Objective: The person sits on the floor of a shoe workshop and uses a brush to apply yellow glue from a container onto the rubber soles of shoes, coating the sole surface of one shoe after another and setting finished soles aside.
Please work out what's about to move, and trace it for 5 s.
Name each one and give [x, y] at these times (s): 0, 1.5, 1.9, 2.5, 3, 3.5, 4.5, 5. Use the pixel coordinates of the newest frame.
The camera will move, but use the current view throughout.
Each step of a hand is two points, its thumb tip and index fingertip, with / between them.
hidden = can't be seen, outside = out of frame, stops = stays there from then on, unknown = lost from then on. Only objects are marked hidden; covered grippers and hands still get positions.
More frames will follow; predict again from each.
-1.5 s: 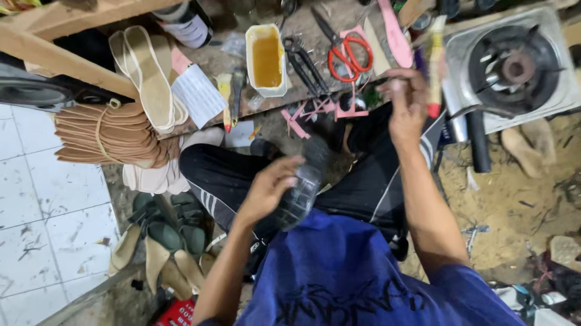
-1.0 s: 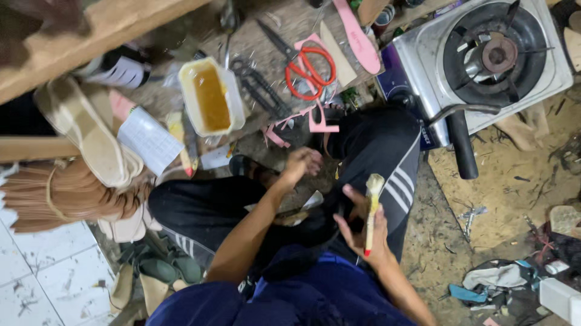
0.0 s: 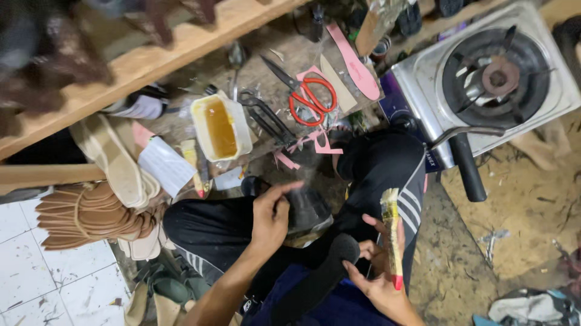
glue brush with red-tipped handle: [394, 239] [240, 107] [224, 112] [231, 209] [227, 213] [231, 247] [262, 285] [256, 136]
black rubber sole: [316, 279] [195, 251] [200, 258] [187, 222] [191, 194] [182, 198] [177, 220] [198, 221]
black rubber sole: [307, 210] [105, 297] stops
left hand: [282, 202]/[296, 185] [173, 240]/[178, 223] [180, 262]/[179, 232] [164, 229]/[155, 191] [169, 210]/[163, 170] [158, 212]/[153, 169] [147, 228]/[162, 173] [131, 233]/[179, 197]
right hand: [346, 265]/[395, 218] [232, 121]/[228, 113] [225, 127]/[237, 116] [216, 228]/[209, 214] [211, 227]/[198, 217] [219, 257]/[204, 255] [256, 258]/[231, 270] [262, 145]/[243, 135]

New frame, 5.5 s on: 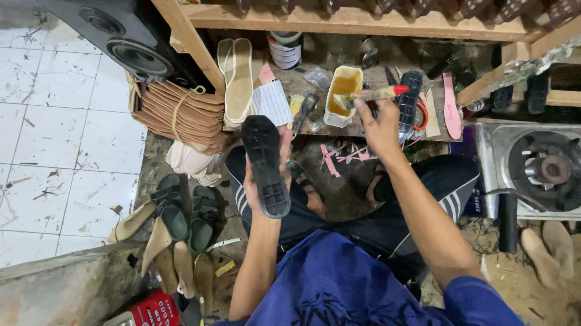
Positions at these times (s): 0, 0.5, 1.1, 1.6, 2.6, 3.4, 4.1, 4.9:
glue brush with red-tipped handle: [370, 95] [360, 102] [375, 130] [370, 147] [419, 125] [344, 192] [335, 239] [367, 252]
black rubber sole: [266, 167] [281, 171] [321, 162] [318, 156] [326, 159] [335, 138] [329, 135] [345, 141]
left hand: [244, 155]/[269, 127] [262, 165]/[275, 147] [300, 165]/[309, 125] [268, 156]/[314, 141] [266, 140]/[329, 135] [278, 141]/[329, 128] [272, 131]/[331, 114] [289, 119]/[351, 121]
right hand: [359, 103]/[359, 97] [353, 114]/[363, 107] [355, 133]/[354, 123] [346, 154]/[343, 142] [387, 129]/[388, 119] [338, 188]/[334, 177] [329, 220]/[322, 206] [355, 222]/[348, 212]

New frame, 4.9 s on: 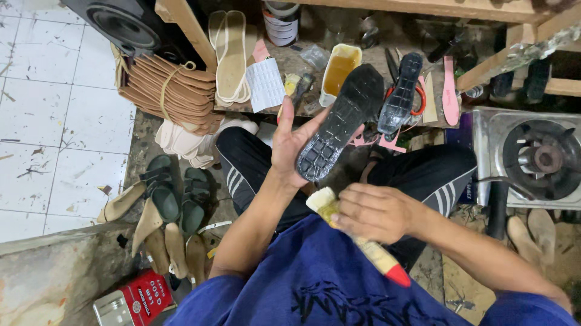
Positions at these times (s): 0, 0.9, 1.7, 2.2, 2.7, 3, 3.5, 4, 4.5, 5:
glue brush with red-tipped handle: [358, 237] [536, 281] [514, 230] [493, 219] [471, 158] [381, 75] [353, 67] [378, 119] [364, 123] [352, 144]
black rubber sole: [340, 123] outside hidden hidden outside hidden hidden hidden hidden hidden
black rubber sole: [400, 94] [400, 94] [404, 95] [388, 101] [360, 136] [319, 169] [271, 190] [302, 127] [319, 118] [318, 114]
left hand: [283, 99]/[347, 103] outside [393, 133]/[402, 116] [388, 104]/[382, 87] [352, 125]/[371, 107] [294, 164]/[308, 139] [247, 199]/[274, 164] [288, 121]/[294, 91] [301, 111]/[312, 87] [301, 108]/[311, 83]
right hand: [347, 206]/[341, 197] [524, 270]/[532, 267] [502, 224]/[502, 217] [481, 214]/[480, 205] [460, 153]/[458, 146] [369, 83]/[372, 77] [347, 82]/[354, 78] [358, 132]/[354, 123] [343, 133]/[340, 124] [333, 155]/[330, 146]

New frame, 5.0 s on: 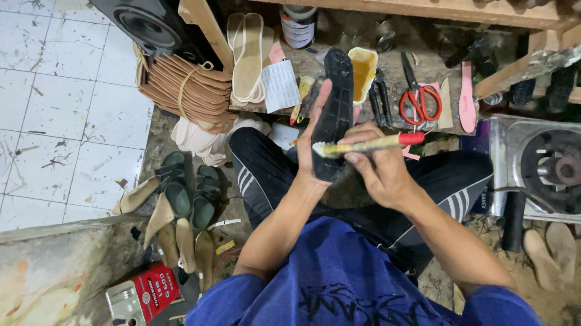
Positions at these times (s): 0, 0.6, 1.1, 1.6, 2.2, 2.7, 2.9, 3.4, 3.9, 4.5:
glue brush with red-tipped handle: [368, 145] [391, 158] [381, 167] [382, 126] [406, 103] [365, 170] [410, 143] [397, 168] [358, 192] [360, 176]
black rubber sole: [333, 115] [327, 116] [326, 116] [310, 112] [341, 149] [334, 149] [336, 151] [324, 150] [331, 133] [339, 128]
left hand: [316, 108]/[327, 84] [313, 107]/[324, 78] [298, 112]/[338, 93] [271, 104]/[304, 73] [297, 132]/[336, 109] [277, 129]/[337, 123] [274, 117]/[348, 119] [279, 116]/[336, 128] [272, 123]/[334, 114] [275, 126]/[343, 110]
right hand: [347, 156]/[345, 147] [360, 164]/[357, 154] [364, 178]/[357, 170] [390, 132]/[366, 119] [383, 112]/[380, 104] [358, 170]/[349, 156] [377, 145]/[378, 135] [374, 174]/[371, 164] [356, 189]/[338, 179] [352, 171]/[347, 157]

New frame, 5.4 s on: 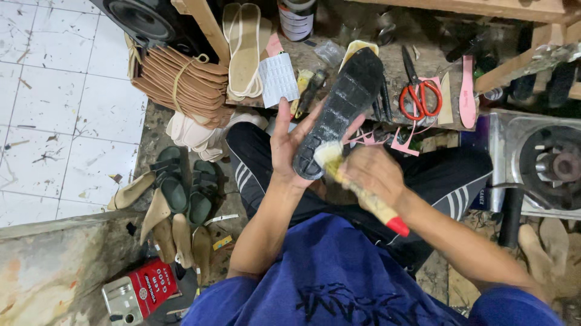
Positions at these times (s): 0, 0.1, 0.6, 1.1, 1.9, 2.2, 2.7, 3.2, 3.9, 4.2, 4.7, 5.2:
glue brush with red-tipped handle: [361, 190] [345, 231] [335, 223] [407, 121] [483, 241] [516, 298] [504, 282] outside outside outside outside outside
black rubber sole: [339, 114] [327, 119] [333, 95] [370, 114] [565, 113] outside outside stops
left hand: [280, 105]/[337, 99] [276, 99]/[336, 90] [274, 96]/[330, 73] [295, 105]/[366, 102] [541, 113]/[545, 93] outside [468, 153]/[476, 146] [342, 154]/[349, 139] [403, 194]/[413, 178] [567, 166]/[574, 170] outside outside
right hand: [345, 176]/[344, 167] [338, 204]/[337, 197] [329, 207]/[329, 192] [392, 123]/[398, 94] [474, 230]/[484, 226] [501, 282]/[519, 288] [493, 263]/[498, 258] outside outside outside outside outside

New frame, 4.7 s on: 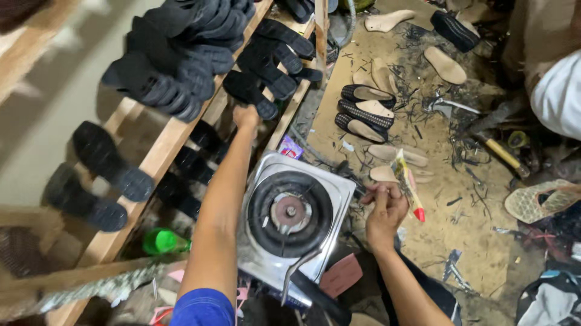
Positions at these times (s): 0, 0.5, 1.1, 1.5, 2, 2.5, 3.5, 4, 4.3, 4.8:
glue brush with red-tipped handle: [410, 186] [398, 159] [396, 145] [397, 144] [408, 152] [393, 215] outside outside outside outside
small stack of black rubber soles: [251, 93] [253, 84] [272, 66] [276, 62] [267, 77] [292, 239] outside outside stops
black rubber sole: [286, 38] [286, 38] [286, 38] [286, 38] [282, 57] [343, 206] outside outside outside outside
left hand: [251, 101]/[248, 104] [239, 72]/[235, 74] [250, 48]/[261, 49] [269, 44]/[265, 54] [253, 63]/[263, 60] [296, 218]/[301, 200] outside outside outside outside
right hand: [383, 185]/[375, 189] [377, 161]/[381, 155] [376, 148]/[392, 134] [378, 149]/[392, 135] [385, 157]/[381, 160] [342, 233]/[356, 203] outside outside outside outside

